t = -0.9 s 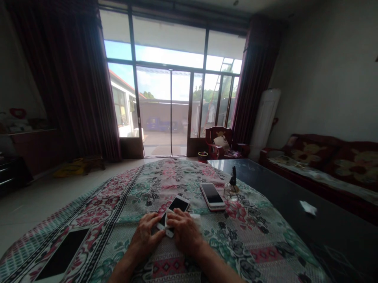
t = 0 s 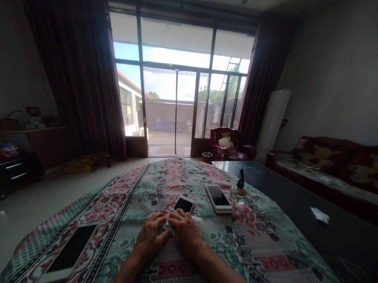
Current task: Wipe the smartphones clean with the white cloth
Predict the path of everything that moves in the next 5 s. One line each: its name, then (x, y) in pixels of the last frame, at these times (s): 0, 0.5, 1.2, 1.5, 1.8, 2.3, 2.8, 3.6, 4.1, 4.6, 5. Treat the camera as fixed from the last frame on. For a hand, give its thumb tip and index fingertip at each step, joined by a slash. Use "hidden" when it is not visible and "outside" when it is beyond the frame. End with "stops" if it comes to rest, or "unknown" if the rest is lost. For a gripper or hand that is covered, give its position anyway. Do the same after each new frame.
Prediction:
white cloth: (170, 219) (177, 199) (190, 202) (182, 222) (184, 212) (179, 222) (189, 204) (189, 204) (175, 218) (182, 199) (168, 223)
right hand: (174, 227)/(165, 220) (182, 203)/(174, 201) (197, 212)/(188, 202) (190, 238)/(179, 232) (190, 223)/(181, 220) (184, 235)/(177, 234) (194, 211)/(188, 203) (194, 211)/(188, 205) (181, 229)/(173, 227) (187, 203)/(180, 200) (176, 223)/(168, 225)

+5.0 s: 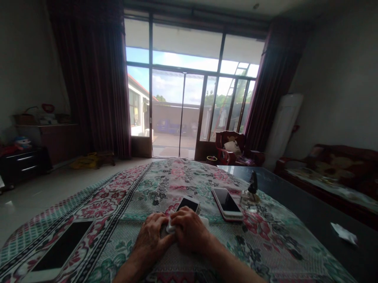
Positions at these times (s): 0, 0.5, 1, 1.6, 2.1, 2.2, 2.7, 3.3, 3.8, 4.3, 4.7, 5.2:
white smartphone: (185, 209) (182, 219) (180, 220) (182, 220) (183, 218) (182, 217) (178, 217) (178, 216) (177, 216) (176, 218) (176, 220) (178, 221)
white cloth: (170, 226) (187, 200) (179, 214) (187, 206) (192, 202) (192, 202) (180, 229) (193, 206) (189, 204) (172, 215) (185, 203) (189, 201)
left hand: (172, 234)/(171, 223) (171, 233)/(170, 222) (172, 234)/(171, 223) (171, 233)/(170, 222) (177, 237)/(171, 216) (173, 237)/(170, 215) (170, 237)/(166, 215) (169, 236)/(165, 214) (168, 235)/(165, 214) (163, 237)/(165, 215) stops
right hand: (179, 226)/(170, 228) (191, 204)/(184, 201) (185, 217)/(176, 218) (192, 208)/(185, 212) (196, 204)/(190, 204) (197, 205)/(192, 205) (185, 231)/(181, 232) (197, 211)/(191, 212) (192, 208)/(188, 212) (176, 218)/(171, 221) (188, 205)/(182, 206) (192, 203)/(186, 204)

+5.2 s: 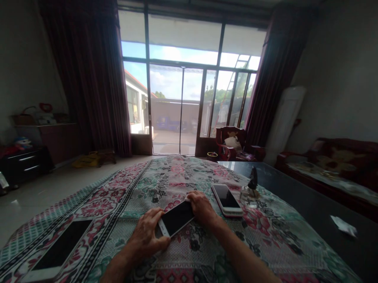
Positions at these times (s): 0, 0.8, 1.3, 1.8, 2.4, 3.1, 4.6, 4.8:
white smartphone: (178, 218) (174, 237) (175, 240) (174, 234) stops
white cloth: (188, 198) (176, 206) (167, 212) (175, 205) (185, 240) (176, 212) (181, 228) (186, 247)
left hand: (164, 237)/(165, 213) (166, 235)/(159, 205) (168, 270)/(162, 211) (167, 263)/(157, 209) (171, 261)/(158, 210) stops
right hand: (192, 200)/(185, 201) (187, 207)/(182, 210) (172, 213)/(167, 217) (178, 207)/(174, 210) (190, 241)/(183, 249) (181, 213)/(176, 217) (185, 232)/(178, 238) (190, 252)/(183, 259)

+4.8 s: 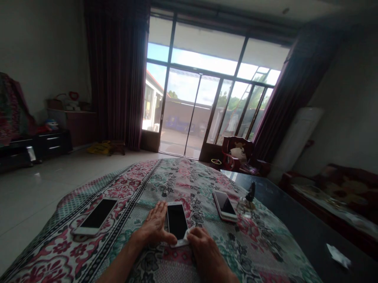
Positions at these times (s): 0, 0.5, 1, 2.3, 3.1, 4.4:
white smartphone: (177, 222) (176, 224) (175, 223) (176, 218) (177, 218) (177, 213)
white cloth: (188, 235) (177, 212) (173, 213) (179, 226) (177, 199) (182, 212)
left hand: (175, 244)/(167, 204) (170, 250)/(166, 206) (171, 249)/(167, 207) (170, 244)/(167, 208) (170, 240)/(167, 208) (170, 233)/(168, 208)
right hand: (191, 239)/(185, 243) (178, 214)/(174, 219) (175, 216)/(171, 220) (182, 231)/(177, 235) (178, 200)/(174, 204) (184, 215)/(178, 218)

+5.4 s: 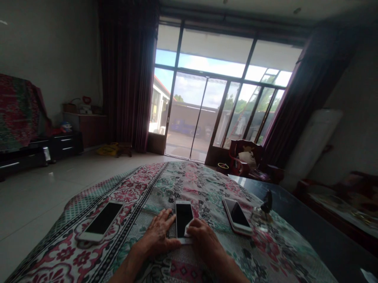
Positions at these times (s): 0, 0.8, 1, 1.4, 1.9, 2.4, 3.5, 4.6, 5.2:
white cloth: (188, 229) (179, 209) (181, 218) (179, 198) (183, 226) (194, 222) (199, 216) (185, 222) (201, 214)
left hand: (178, 244)/(176, 216) (178, 246)/(176, 215) (178, 244)/(176, 216) (177, 239)/(175, 215) (176, 238)/(174, 215) (172, 232)/(178, 217) (178, 234)/(175, 213) (169, 240)/(175, 215) (168, 239)/(176, 216)
right hand: (192, 232)/(185, 238) (182, 212)/(176, 216) (183, 221)/(177, 225) (182, 200)/(177, 203) (185, 230)/(180, 236) (199, 227)/(191, 227) (201, 220)/(198, 225) (186, 228)/(183, 228) (205, 216)/(200, 219)

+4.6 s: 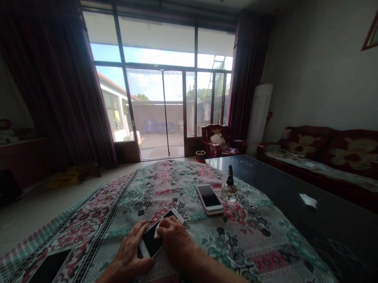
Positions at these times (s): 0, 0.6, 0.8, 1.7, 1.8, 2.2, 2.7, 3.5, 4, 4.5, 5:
white cloth: (158, 230) (174, 213) (173, 218) (169, 215) (169, 216) (170, 213) (163, 216) (166, 216) (142, 232) (169, 221) (151, 229)
left hand: (144, 258)/(149, 226) (141, 259)/(149, 227) (137, 260)/(146, 226) (141, 255)/(139, 227) (141, 255)/(138, 227) (141, 250)/(138, 227) (142, 249)/(139, 227) (137, 253)/(139, 228) stops
right hand: (160, 236)/(157, 237) (178, 214)/(174, 218) (177, 220)/(174, 224) (173, 224)/(168, 214) (171, 225)/(168, 214) (167, 230)/(170, 213) (158, 236)/(162, 216) (166, 224)/(166, 215) (144, 245)/(142, 236) (173, 221)/(169, 224) (151, 241)/(150, 227)

